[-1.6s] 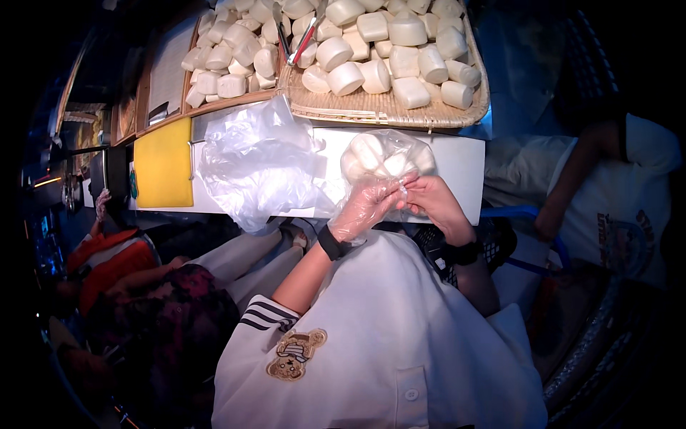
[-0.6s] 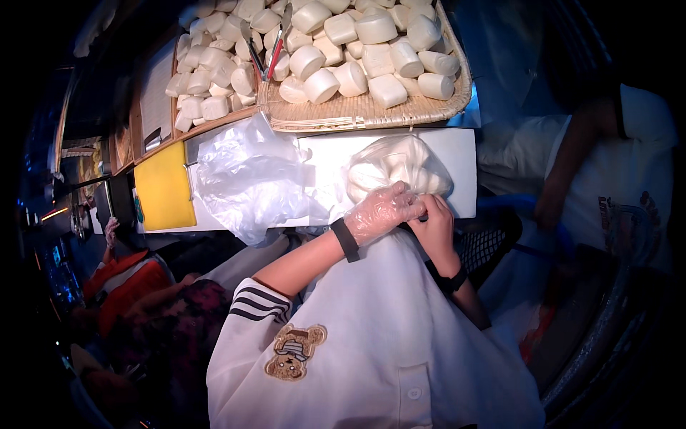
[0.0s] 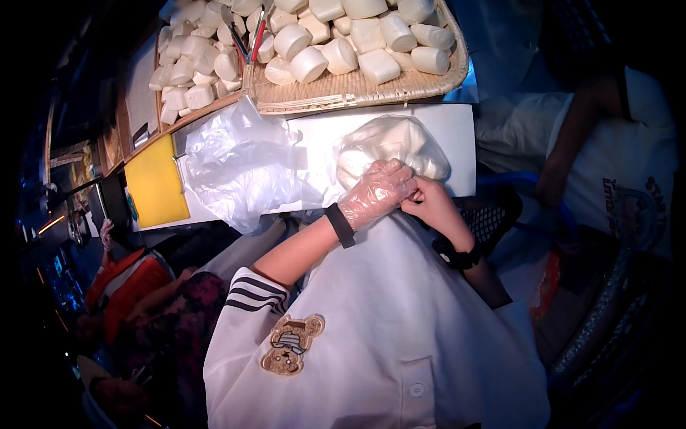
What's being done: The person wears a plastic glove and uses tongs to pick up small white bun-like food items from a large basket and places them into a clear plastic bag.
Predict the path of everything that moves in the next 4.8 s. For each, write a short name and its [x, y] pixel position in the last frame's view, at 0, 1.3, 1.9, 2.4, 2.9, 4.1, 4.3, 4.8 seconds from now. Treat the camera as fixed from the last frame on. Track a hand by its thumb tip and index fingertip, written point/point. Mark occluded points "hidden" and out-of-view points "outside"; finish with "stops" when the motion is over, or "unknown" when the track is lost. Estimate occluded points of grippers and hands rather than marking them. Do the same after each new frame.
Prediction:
knotted clear bag of buns: [392, 152] [147, 243] [133, 219] [129, 244] [83, 249] stops
clear plastic bag: [242, 165] [242, 165] [242, 165] [230, 171] [229, 181] [234, 180] [231, 175] [205, 203]
left hand: [406, 197]/[408, 192] [144, 222]/[143, 215] [118, 234]/[116, 230] [121, 247]/[120, 248] [266, 221]/[263, 217] [262, 219]/[261, 209] [265, 220]/[264, 212] [255, 221]/[259, 205]
right hand: [401, 201]/[408, 194] [133, 217]/[132, 210] [269, 198]/[249, 188] [287, 177]/[281, 175] [295, 170]/[291, 167] [297, 168]/[296, 167] [291, 167]/[290, 164] [253, 203]/[265, 201]

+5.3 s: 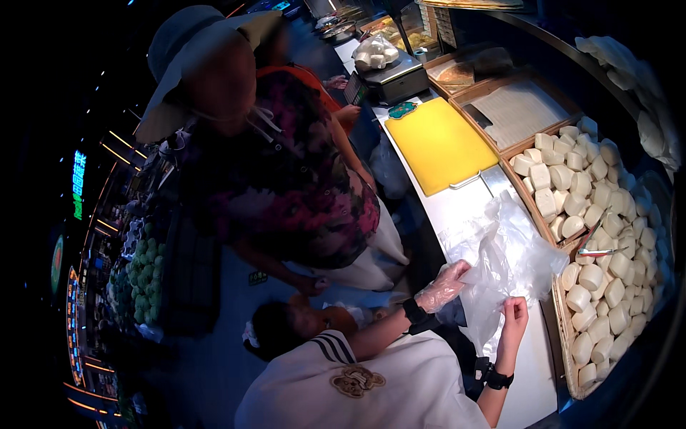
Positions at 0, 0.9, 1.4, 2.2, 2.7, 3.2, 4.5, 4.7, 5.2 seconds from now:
clear plastic bag: [502, 263] [511, 267] [504, 265] [539, 272] [546, 284] [552, 302] [598, 401] [599, 399] [592, 400]
white steamed bun: [578, 298] [578, 298] [578, 298] [578, 298] [578, 298] [578, 298] [589, 290] [578, 299] [593, 303]
white steamed bun: [591, 277] [591, 277] [591, 277] [591, 277] [591, 277] [591, 277] [595, 274] [588, 283] [605, 280]
left hand: [472, 284]/[475, 272] [471, 272]/[472, 263] [457, 267]/[459, 261] [502, 230]/[505, 223] [504, 313]/[518, 295] [514, 264]/[521, 267] [577, 300]/[593, 277] [565, 306]/[582, 290] [582, 305]/[598, 288]
right hand: [508, 298]/[507, 305] [493, 297]/[497, 303] [498, 298]/[499, 304] [519, 307]/[540, 289] [540, 320]/[533, 316] [518, 342]/[527, 346] [550, 427]/[554, 423] [552, 428]/[556, 424] [559, 421]/[572, 414]

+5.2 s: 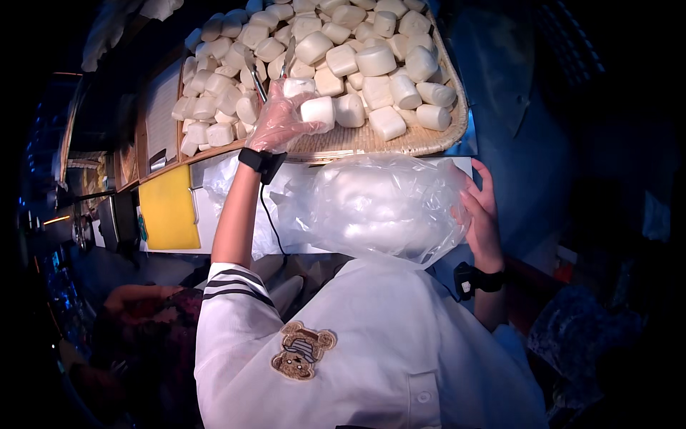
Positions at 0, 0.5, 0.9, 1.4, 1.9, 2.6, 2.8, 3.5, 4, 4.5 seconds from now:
clear plastic bag: [388, 208] [408, 208] [405, 178] [407, 179] [414, 191] [404, 200] [414, 206] [416, 187] [422, 188] [415, 192]
white steamed bun: [317, 114] [391, 200] [380, 170] [380, 170] hidden hidden hidden hidden hidden hidden
white steamed bun: [299, 89] [369, 205] [351, 169] hidden hidden hidden hidden hidden hidden hidden
white steamed bun: [375, 60] [375, 60] [375, 60] [373, 50] [419, 112] [401, 187] [392, 184] hidden hidden hidden
white steamed bun: [405, 91] [405, 91] [405, 91] [405, 91] [410, 90] [427, 200] hidden hidden hidden hidden
white steamed bun: [349, 110] [349, 110] [349, 110] [349, 110] [349, 110] [349, 110] [349, 110] [352, 109] [379, 91] [385, 95]
left hand: [318, 128]/[311, 96] [380, 188]/[391, 187] [352, 130]/[351, 130] [381, 70]/[362, 33] [416, 134]/[430, 93] [393, 180]/[417, 177] [395, 177]/[396, 165] [372, 118]/[347, 102] [391, 92]/[362, 73] [393, 113]/[382, 78]
right hand: [464, 192]/[470, 162] [491, 214]/[484, 176] [522, 192]/[522, 158] [504, 195]/[508, 167] [503, 205]/[508, 176] [491, 213]/[484, 165] [509, 225]/[498, 172] [524, 206]/[522, 168] [520, 205]/[519, 173] [509, 206]/[510, 173]

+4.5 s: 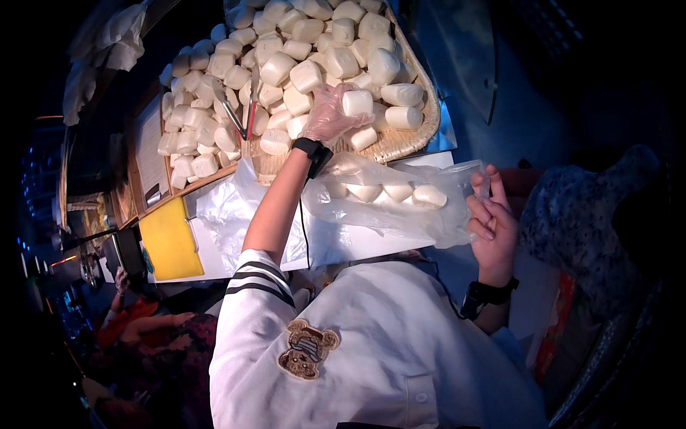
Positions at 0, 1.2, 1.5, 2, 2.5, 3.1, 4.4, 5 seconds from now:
clear plastic bag: [391, 198] [418, 205] [416, 202] [411, 198] [411, 190] [398, 194] [403, 194] [429, 197]
white steamed bun: [403, 117] [419, 118] [412, 105] [424, 183] hidden hidden hidden hidden
white steamed bun: [402, 94] [417, 95] [394, 76] hidden hidden hidden hidden hidden
white steamed bun: hidden hidden hidden [385, 85] [369, 49] [329, 62] [404, 184] hidden
white steamed bun: hidden hidden hidden hidden hidden hidden [340, 60] [399, 175]
left hand: [368, 120]/[353, 86] [424, 109]/[424, 97] [411, 127]/[408, 87] [411, 190]/[399, 174] [382, 63]/[353, 42] [339, 66]/[325, 55] [333, 55]/[339, 61] [373, 166]/[399, 150]
right hand: [488, 201]/[488, 167] [492, 211]/[497, 188] [496, 205]/[500, 183] [491, 209]/[496, 178] [486, 191]/[491, 164] [477, 185]/[484, 161] [492, 192]/[497, 173] [498, 185]/[501, 168]

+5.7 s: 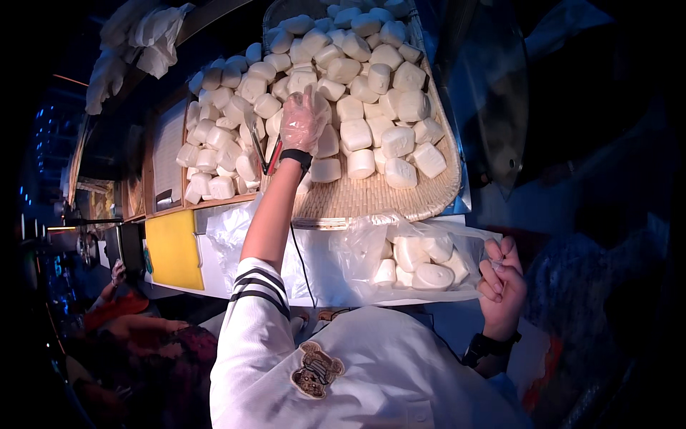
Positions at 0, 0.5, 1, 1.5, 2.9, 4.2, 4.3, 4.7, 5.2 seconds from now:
clear plastic bag: [416, 261] [419, 253] [414, 254] [405, 254] [391, 269] [408, 249] [410, 248] [407, 251] [402, 257]
white steamed bun: hidden [342, 86] [347, 90] [350, 97] [364, 253] hidden hidden hidden hidden
white steamed bun: hidden hidden hidden hidden hidden [357, 101] [360, 108] [357, 109] [357, 121]
left hand: [326, 115]/[307, 90] [350, 103]/[340, 73] [356, 88]/[336, 81] [360, 104]/[342, 81] [303, 250]/[285, 233] [369, 105]/[343, 90] [369, 112]/[342, 83] [368, 116]/[348, 95] [365, 117]/[350, 109]
right hand: [499, 268]/[506, 250] [495, 252]/[504, 237] [493, 255]/[503, 243] [494, 247]/[504, 239] [512, 272]/[513, 258] [497, 246]/[497, 241] [499, 248]/[499, 243] [496, 248]/[495, 244] [494, 256]/[497, 249]

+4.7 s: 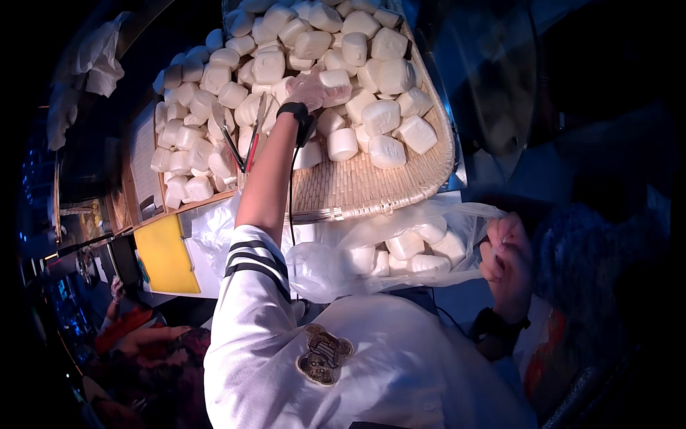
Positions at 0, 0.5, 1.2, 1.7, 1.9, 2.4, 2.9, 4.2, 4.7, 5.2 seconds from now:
clear plastic bag: [402, 249] [397, 256] [405, 278] [390, 274] [409, 265] [405, 264] [395, 272] [294, 344] [254, 341] [274, 310]
white steamed bun: [334, 85] [335, 100] [392, 273] [373, 297] hidden hidden hidden hidden hidden hidden
white steamed bun: [381, 117] [381, 117] [381, 117] [381, 117] [385, 112] [373, 117] [408, 271] hidden hidden hidden
left hand: [349, 90]/[325, 68] [345, 92]/[328, 85] [402, 265]/[388, 222] [373, 155]/[360, 102] [375, 163]/[405, 131] [379, 132]/[362, 95] [406, 292]/[401, 244] [239, 366]/[221, 331] [247, 322]/[228, 305] [252, 317]/[249, 314]
right hand: [502, 244]/[501, 238] [500, 254]/[503, 245] [499, 274]/[505, 264] [494, 266]/[500, 254] [493, 266]/[498, 253] [497, 253]/[505, 247] [495, 255]/[502, 240] [336, 288]/[359, 286] [244, 325]/[236, 308] [275, 261]/[277, 262]

